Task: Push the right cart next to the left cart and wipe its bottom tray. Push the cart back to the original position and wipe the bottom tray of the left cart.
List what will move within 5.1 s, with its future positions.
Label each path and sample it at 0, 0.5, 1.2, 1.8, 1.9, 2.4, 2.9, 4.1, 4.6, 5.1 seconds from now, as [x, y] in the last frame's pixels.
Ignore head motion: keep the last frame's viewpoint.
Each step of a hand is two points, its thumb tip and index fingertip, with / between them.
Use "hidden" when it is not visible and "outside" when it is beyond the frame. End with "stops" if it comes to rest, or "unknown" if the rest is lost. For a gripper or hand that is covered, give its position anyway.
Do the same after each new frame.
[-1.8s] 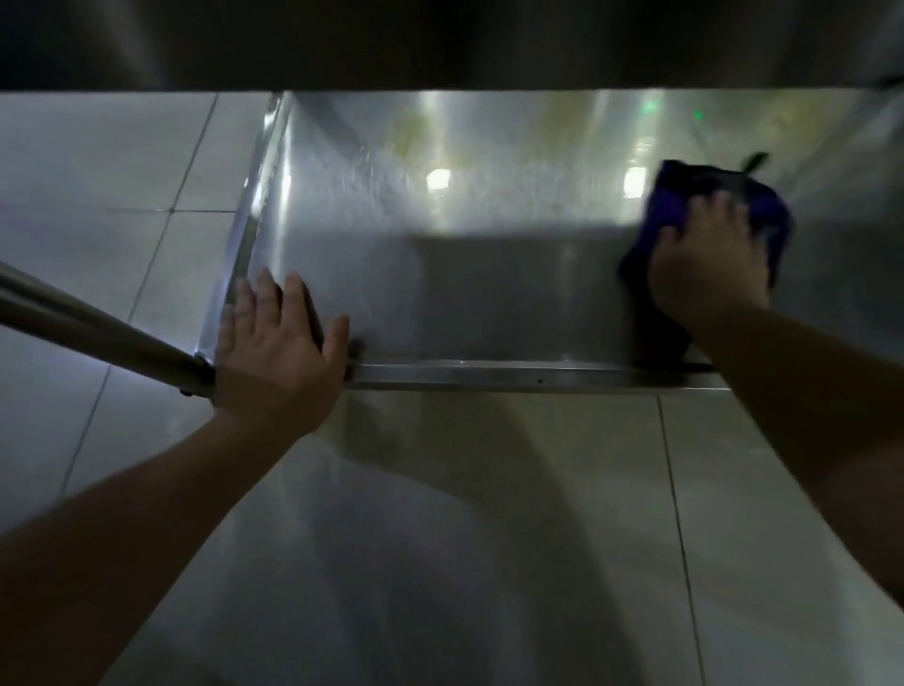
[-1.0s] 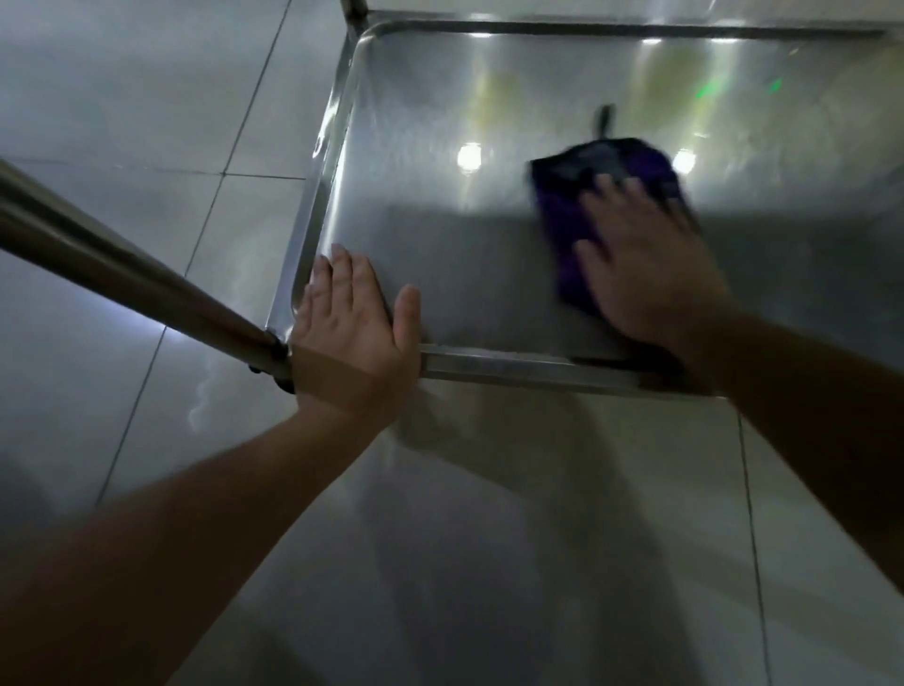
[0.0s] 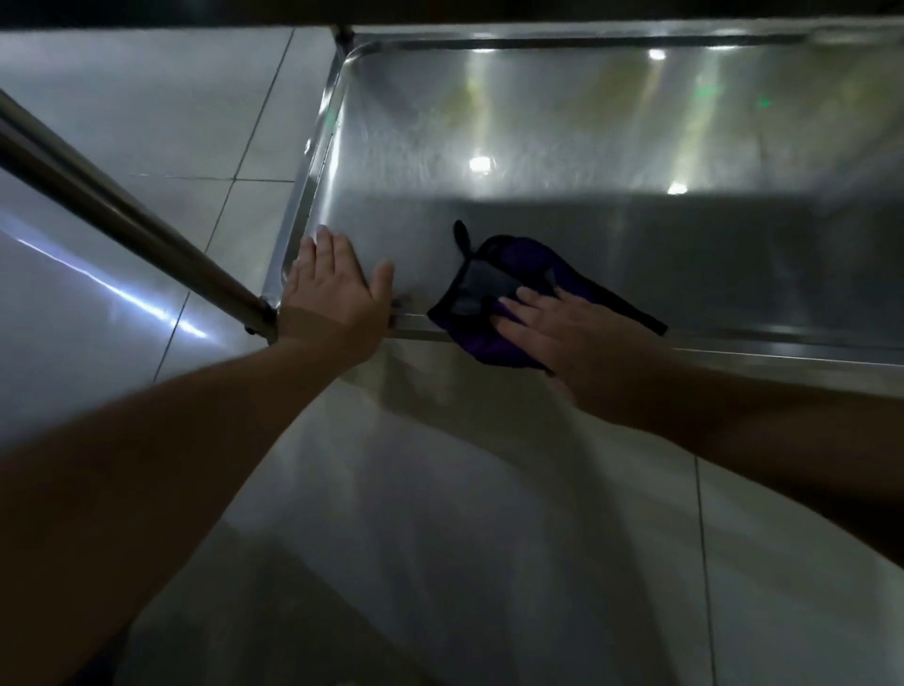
purple and black cleaning cloth: [516, 297] [650, 362] hidden hidden hidden hidden hidden hidden hidden hidden
left hand: [383, 257]/[335, 231] [395, 357]/[362, 325] unknown
right hand: [552, 363]/[499, 316] [675, 427]/[615, 367] unknown

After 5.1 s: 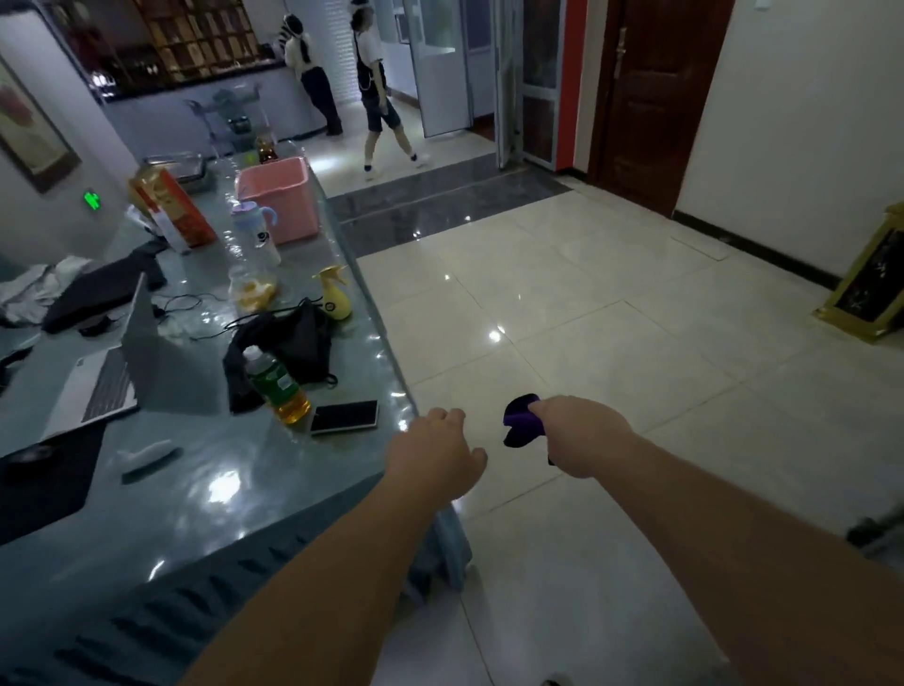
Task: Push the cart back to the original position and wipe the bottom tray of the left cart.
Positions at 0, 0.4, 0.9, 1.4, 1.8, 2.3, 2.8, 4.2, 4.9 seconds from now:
purple and black cleaning cloth: [523, 421] [618, 362] [705, 343] [882, 376] outside outside [879, 456] [867, 608] outside
left hand: [482, 444]/[459, 414] [573, 362]/[558, 341] [659, 307]/[658, 296] [812, 323]/[820, 313] outside outside [899, 403]/outside [815, 561]/[838, 576] [861, 548]/[870, 557]
right hand: [560, 450]/[542, 428] [648, 384]/[629, 370] [714, 365]/[711, 357] [885, 398]/[884, 391] outside outside [848, 445]/[858, 459] [841, 605]/[872, 611] [901, 584]/outside

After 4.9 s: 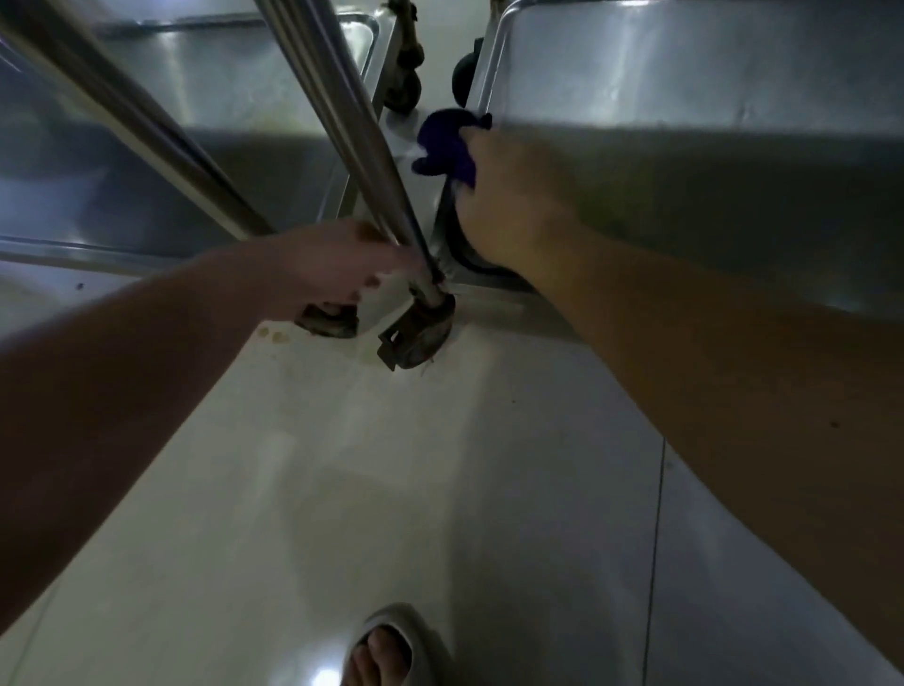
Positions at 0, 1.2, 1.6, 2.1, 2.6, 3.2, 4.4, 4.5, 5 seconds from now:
purple and black cleaning cloth: [449, 150] [584, 129] [472, 149] [516, 96] [503, 89] [493, 227] [868, 278] outside outside
left hand: [425, 266]/[412, 259] [420, 188]/[407, 206] [418, 198]/[408, 213] [421, 198]/[408, 213] [425, 197]/[406, 204] [425, 189]/[417, 206] [736, 365]/[762, 255] [756, 376]/[783, 264] outside
right hand: [457, 178]/[458, 140] [565, 166]/[584, 123] [449, 190]/[444, 145] [473, 125]/[489, 87] [458, 121]/[473, 77] [473, 300]/[461, 241] [878, 354]/[839, 289] outside/[892, 294] outside

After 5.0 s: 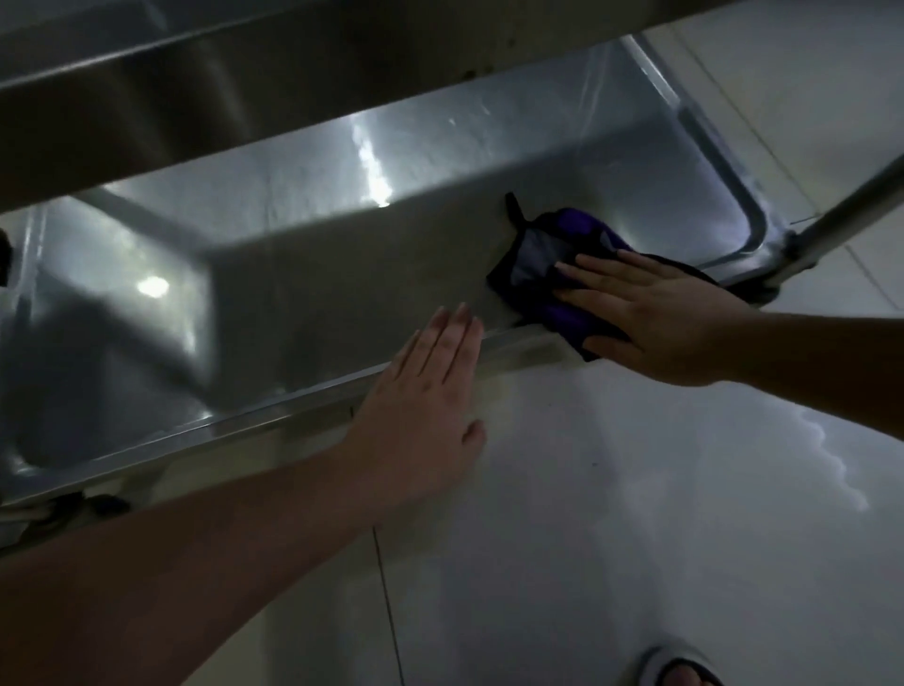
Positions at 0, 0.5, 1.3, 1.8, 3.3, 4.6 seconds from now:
purple and black cleaning cloth: [568, 274] [713, 229] [598, 210] [540, 148] [532, 201] [270, 300]
left hand: [483, 413]/[471, 312] [558, 395]/[548, 290] [549, 401]/[553, 293] [547, 405]/[559, 291] [153, 382]/[122, 356] [148, 390]/[118, 357]
right hand: [585, 333]/[559, 280] [684, 257]/[680, 215] [610, 242]/[578, 206] [517, 178]/[516, 140] [492, 214]/[518, 176] [284, 345]/[260, 303]

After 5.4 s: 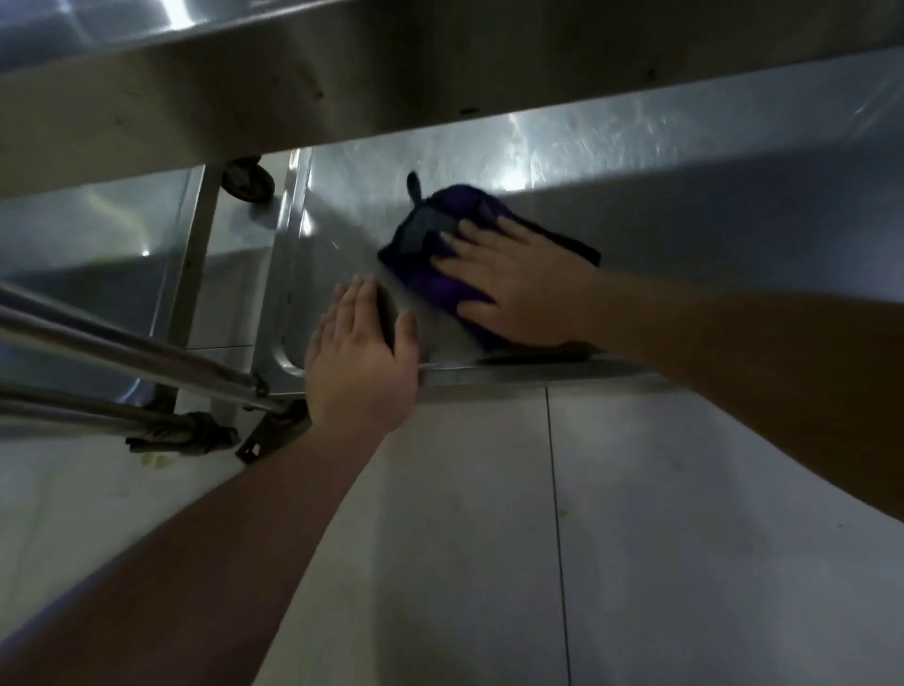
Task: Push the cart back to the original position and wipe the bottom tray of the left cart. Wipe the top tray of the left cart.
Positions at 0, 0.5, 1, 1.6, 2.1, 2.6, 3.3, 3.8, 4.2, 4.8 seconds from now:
purple and black cleaning cloth: [463, 255] [512, 281] [439, 331] [497, 491] hidden hidden hidden hidden hidden hidden
left hand: [403, 312]/[368, 280] [384, 303]/[378, 288] [371, 300]/[370, 280] [330, 601]/[342, 555] unknown
right hand: [459, 302]/[438, 252] [498, 326]/[479, 277] [461, 393]/[416, 346] [580, 573]/[509, 492] unknown

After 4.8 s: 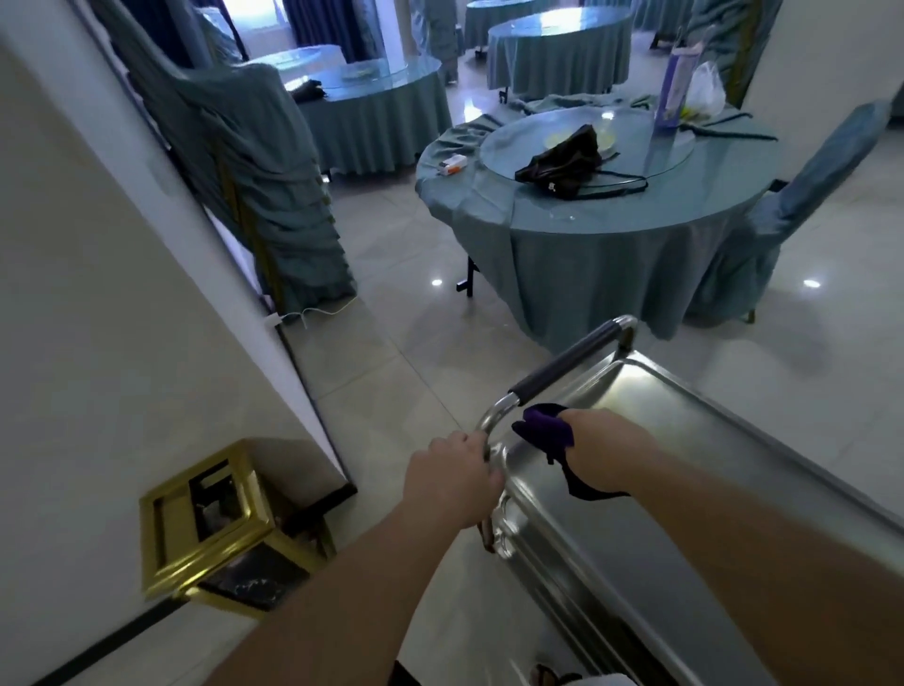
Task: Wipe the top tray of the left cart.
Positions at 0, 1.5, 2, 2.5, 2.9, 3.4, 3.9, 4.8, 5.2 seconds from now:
purple and black cleaning cloth: [548, 433] [541, 446] [627, 384] [612, 410] [565, 488] [665, 400] [597, 492] [715, 433] [645, 561]
left hand: [500, 458]/[481, 443] [594, 361]/[600, 330] unknown
right hand: [568, 450]/[559, 447] [504, 436]/[527, 429] [588, 389]/[608, 372] [569, 408]/[592, 400] [525, 489]/[551, 476] [632, 396]/[657, 390] [564, 490]/[592, 476] [679, 423]/[709, 419] [603, 560]/[639, 547]

